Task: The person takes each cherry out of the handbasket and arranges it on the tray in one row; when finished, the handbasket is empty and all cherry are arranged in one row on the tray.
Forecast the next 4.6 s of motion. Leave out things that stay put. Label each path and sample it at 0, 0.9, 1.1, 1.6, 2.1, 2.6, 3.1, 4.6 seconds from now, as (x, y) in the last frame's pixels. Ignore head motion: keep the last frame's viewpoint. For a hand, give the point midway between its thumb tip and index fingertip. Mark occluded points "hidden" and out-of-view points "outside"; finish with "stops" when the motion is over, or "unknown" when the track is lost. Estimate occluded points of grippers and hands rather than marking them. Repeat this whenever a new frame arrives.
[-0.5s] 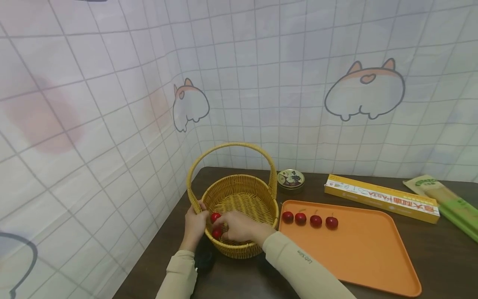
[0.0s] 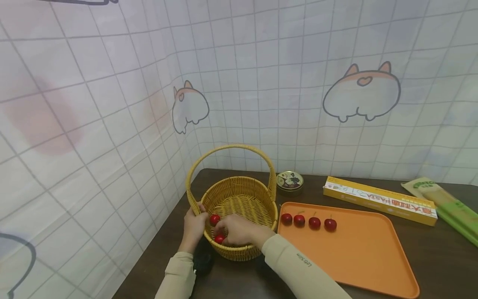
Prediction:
red cherry: (220, 239) (236, 220) (251, 214) (288, 215) (320, 206) (343, 211) (346, 220) hidden
right hand: (219, 237) (229, 222) (243, 216) (283, 212) (314, 206) (336, 211) (338, 220) (309, 209)

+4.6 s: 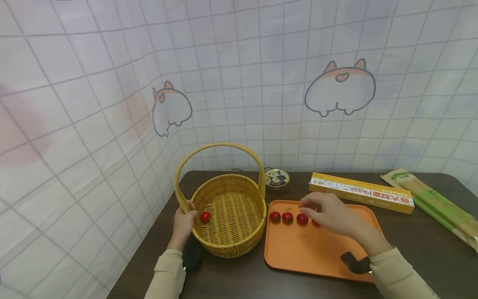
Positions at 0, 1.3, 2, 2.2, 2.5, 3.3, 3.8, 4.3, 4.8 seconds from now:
red cherry: (205, 217) (206, 217) (207, 226) (207, 233) (209, 235) (220, 216) (244, 208) (272, 205) (317, 207)
right hand: (297, 207) (206, 215) (205, 223) (206, 228) (207, 232) (217, 215) (239, 206) (267, 203) (309, 204)

